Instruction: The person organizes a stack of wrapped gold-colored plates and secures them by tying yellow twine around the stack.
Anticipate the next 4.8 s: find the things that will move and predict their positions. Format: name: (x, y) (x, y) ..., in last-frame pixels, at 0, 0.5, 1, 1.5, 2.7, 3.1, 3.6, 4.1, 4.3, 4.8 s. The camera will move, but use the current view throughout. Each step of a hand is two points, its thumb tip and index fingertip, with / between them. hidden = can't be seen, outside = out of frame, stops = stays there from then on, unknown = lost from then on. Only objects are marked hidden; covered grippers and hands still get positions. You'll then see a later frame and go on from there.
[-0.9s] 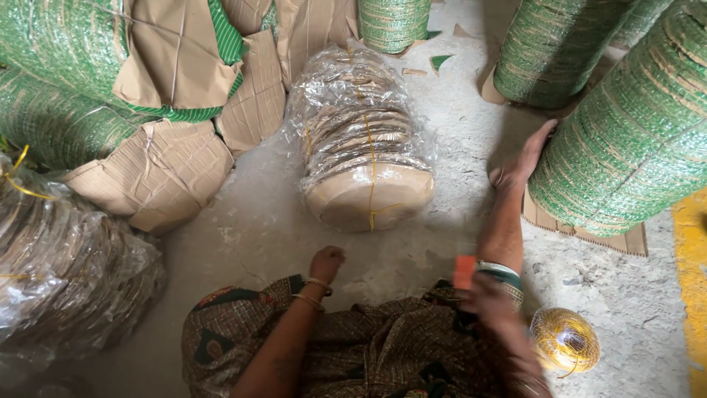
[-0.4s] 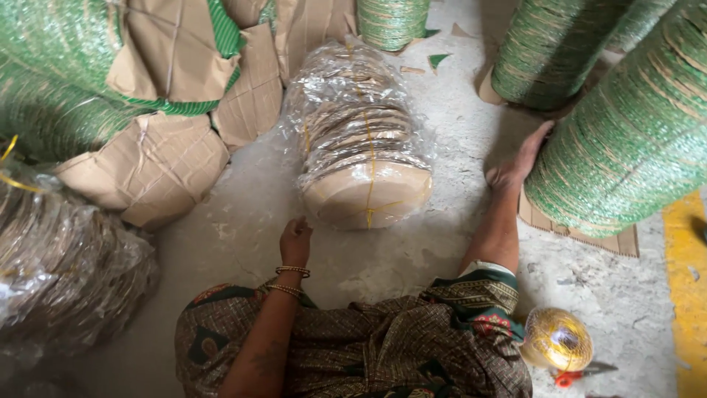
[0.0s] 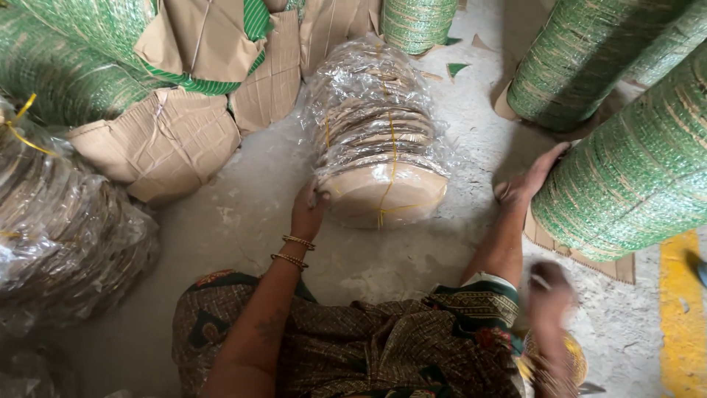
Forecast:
plastic-wrapped stack of gold plates: (373, 135) (365, 130) (369, 131) (371, 133) (394, 173) (381, 179) (381, 180) (376, 183) stops
left hand: (328, 195)/(319, 178) (327, 189)/(316, 171) (323, 187)/(313, 175) (304, 179)/(313, 180) (435, 253)/(439, 247) (475, 211)/(481, 189) (461, 219)/(473, 192) (454, 225)/(454, 196) (452, 222)/(452, 195) (444, 231)/(446, 206)
right hand: (585, 176)/(574, 148) (393, 149)/(407, 148) (442, 152)/(442, 157) (450, 191)/(424, 185) (469, 238)/(486, 222) (470, 225)/(481, 224) (461, 225)/(479, 225) (452, 228)/(469, 227) (452, 227)/(468, 229) (452, 230)/(464, 234)

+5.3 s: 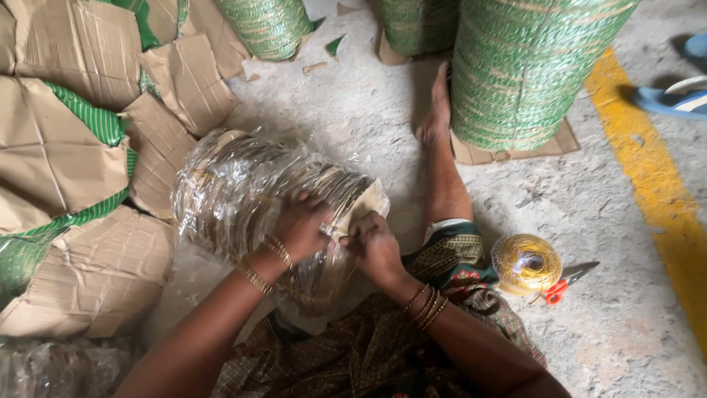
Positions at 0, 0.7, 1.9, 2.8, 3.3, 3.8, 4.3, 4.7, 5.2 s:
plastic-wrapped stack of gold plates: (278, 214) (266, 233) (260, 238) (268, 244) (283, 231) (300, 228) (278, 234) (274, 230) (272, 230)
left hand: (324, 235)/(324, 223) (292, 315)/(287, 307) (331, 234)/(318, 219) (314, 263)/(301, 240) (327, 247)/(314, 233) (323, 237)/(323, 219) (321, 250)/(314, 226) (319, 247)/(311, 224) (315, 245)/(308, 224)
right hand: (343, 241)/(355, 238) (315, 318)/(310, 298) (333, 238)/(346, 240) (324, 254)/(334, 248) (344, 248)/(346, 246) (398, 214)/(396, 225) (364, 202)/(365, 211) (344, 197)/(354, 205) (332, 195)/(349, 208)

